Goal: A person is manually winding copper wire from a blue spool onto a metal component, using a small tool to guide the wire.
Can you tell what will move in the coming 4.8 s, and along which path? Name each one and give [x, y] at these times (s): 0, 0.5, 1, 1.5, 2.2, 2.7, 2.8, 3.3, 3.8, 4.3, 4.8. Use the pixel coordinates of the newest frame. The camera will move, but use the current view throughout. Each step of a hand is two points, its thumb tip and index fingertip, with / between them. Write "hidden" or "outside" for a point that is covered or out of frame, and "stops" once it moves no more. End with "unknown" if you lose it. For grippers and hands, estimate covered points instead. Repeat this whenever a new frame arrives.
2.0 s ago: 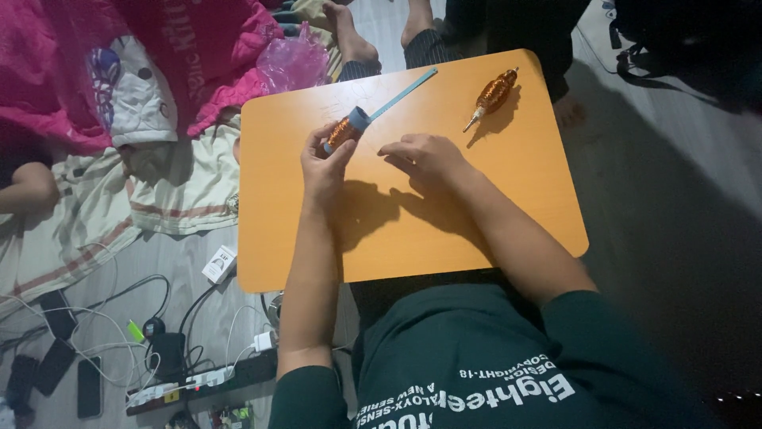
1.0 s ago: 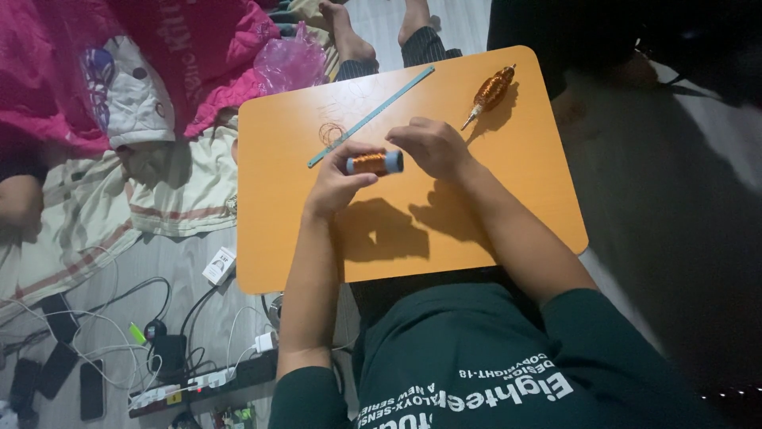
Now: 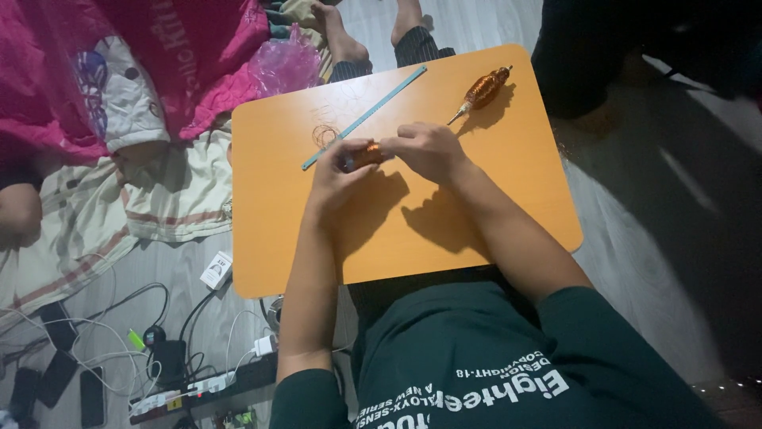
blue spool wound with copper wire: [369, 155] [366, 165] [339, 135] [357, 148] [369, 169] [351, 146] [347, 139] [355, 144] [369, 161] [362, 152] [342, 140]
left hand: [388, 173]/[376, 147] [373, 181]/[364, 152] [345, 142]/[329, 130] [376, 159]/[360, 138] [374, 184]/[367, 155] [354, 153]/[344, 133] [348, 145]/[335, 133] [366, 151]/[348, 135] [383, 173]/[374, 152] [369, 164]/[356, 144] [345, 140]/[334, 136]
right hand: [390, 142]/[386, 151] [387, 143]/[378, 144] [391, 159]/[374, 154] [382, 152]/[376, 155] [382, 148]/[382, 147] [377, 157]/[381, 156] [377, 159]/[378, 161] [382, 155]/[378, 153] [386, 146]/[384, 150] [383, 147]/[390, 149] [386, 155]/[379, 157]

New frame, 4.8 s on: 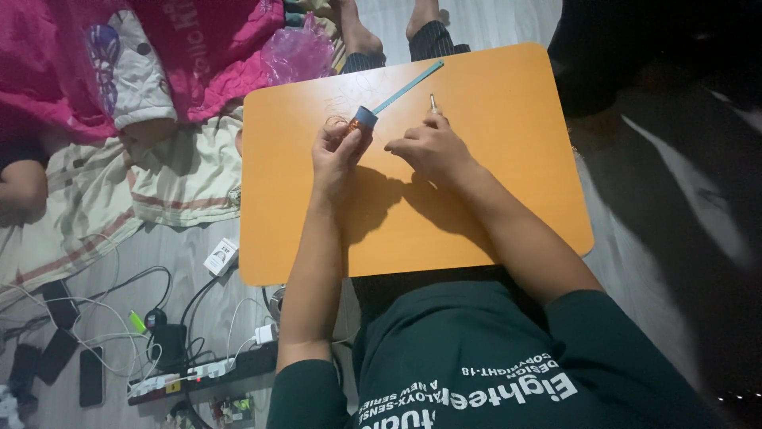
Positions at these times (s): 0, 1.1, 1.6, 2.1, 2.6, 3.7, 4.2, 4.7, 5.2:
blue spool wound with copper wire: [356, 131] [373, 130] [371, 124] [368, 121] [371, 126] [369, 132] stops
left hand: [359, 131]/[348, 126] [384, 147]/[364, 108] [380, 136]/[353, 121] [360, 130]/[354, 133] [350, 120]/[361, 128] [378, 136]/[378, 129] [361, 131]/[380, 128] [377, 136]/[376, 129] [355, 125]/[375, 129]

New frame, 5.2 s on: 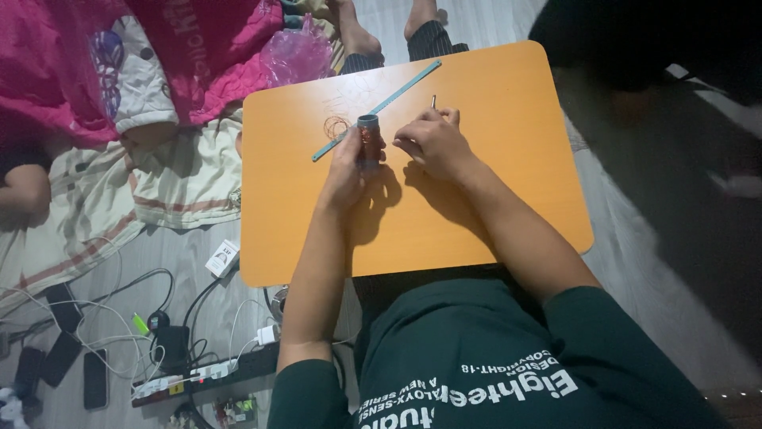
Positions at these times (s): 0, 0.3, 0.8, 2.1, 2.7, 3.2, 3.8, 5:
left hand: [355, 129]/[374, 131] [386, 145]/[375, 137] [378, 142]/[370, 123] [370, 134]/[382, 130] [387, 147]/[382, 134] [371, 134]/[382, 129] [383, 144]/[376, 131] [351, 128]/[371, 112]

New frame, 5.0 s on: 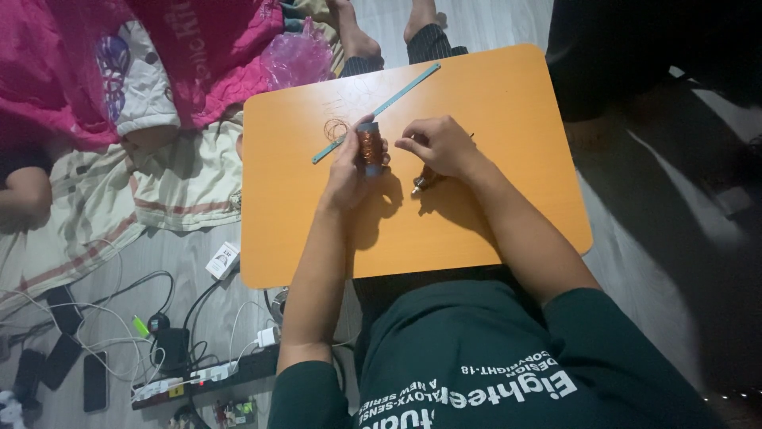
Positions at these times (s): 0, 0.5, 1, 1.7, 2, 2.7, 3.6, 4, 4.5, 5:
blue spool wound with copper wire: [370, 148] [356, 144] [357, 144] [356, 144] [352, 145] [348, 143] [346, 145] [341, 145] [324, 143] [322, 141]
metal shaft with copper winding: [431, 174] [431, 174] [431, 174] [431, 174] [431, 174] [422, 142] [439, 108] [477, 88] [495, 79] [493, 85]
left hand: [351, 131]/[371, 115] [376, 142]/[365, 125] [377, 141]/[367, 134] [375, 141]/[366, 132] [372, 142]/[361, 128] [368, 140]/[358, 128] [366, 144]/[358, 127] [359, 145]/[351, 133] [340, 142]/[331, 127] [338, 142]/[329, 128]
right hand: [399, 141]/[401, 142] [404, 122]/[409, 87] [439, 85]/[472, 50] [437, 86]/[455, 53] [405, 157]/[406, 153] [412, 165]/[422, 151] [430, 119]/[432, 97] [461, 81]/[465, 77] [510, 67]/[507, 70] [484, 85]/[502, 97]

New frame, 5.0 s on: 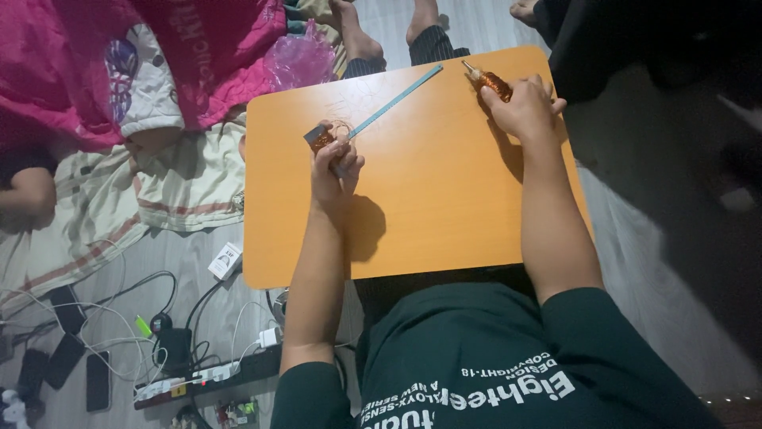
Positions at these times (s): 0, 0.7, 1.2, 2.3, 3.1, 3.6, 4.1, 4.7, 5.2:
blue spool wound with copper wire: [324, 143] [327, 143] [349, 146] [371, 146] [383, 145] [371, 137] [380, 145] [354, 126] [383, 155]
left hand: [340, 144]/[331, 129] [343, 145]/[334, 128] [364, 146]/[359, 128] [353, 144]/[364, 122] [386, 152]/[373, 129] [366, 151]/[355, 136] [386, 160]/[370, 136] [357, 141]/[333, 132] [388, 169]/[377, 139]
right hand: [486, 87]/[504, 99] [495, 75]/[499, 71] [378, 162]/[377, 137] [395, 128]/[395, 137] [403, 138]/[402, 142] [398, 147]/[398, 146] [402, 139]/[403, 142] [398, 155]/[393, 155] [399, 139]/[390, 141]

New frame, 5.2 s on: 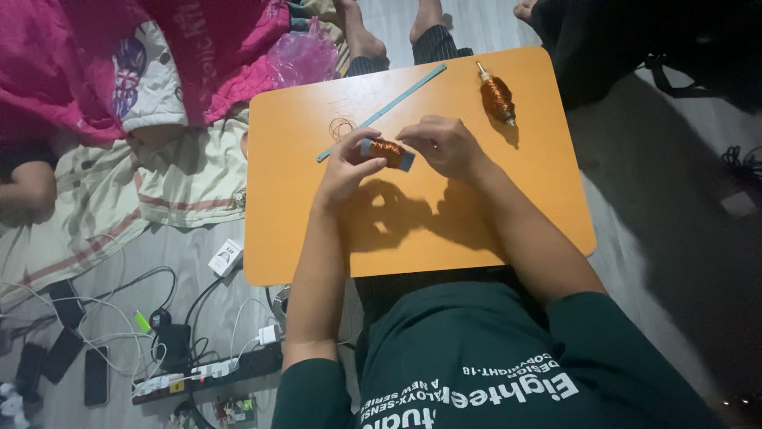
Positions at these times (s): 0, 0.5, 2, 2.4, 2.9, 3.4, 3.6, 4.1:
blue spool wound with copper wire: [387, 153] [378, 142] [378, 144] [364, 125] [376, 138] [380, 160] [376, 151] [374, 136]
left hand: [391, 166]/[381, 137] [373, 153]/[358, 133] [374, 162]/[360, 137] [369, 143]/[343, 132] [388, 149]/[368, 112] [372, 168]/[372, 139] [368, 164]/[362, 140] [377, 151]/[352, 138]
right hand: [403, 137]/[394, 138] [407, 141]/[399, 142] [407, 141]/[399, 140] [415, 157]/[389, 134] [399, 148]/[387, 151] [401, 140]/[391, 142] [404, 147]/[395, 150] [396, 152]/[400, 160]

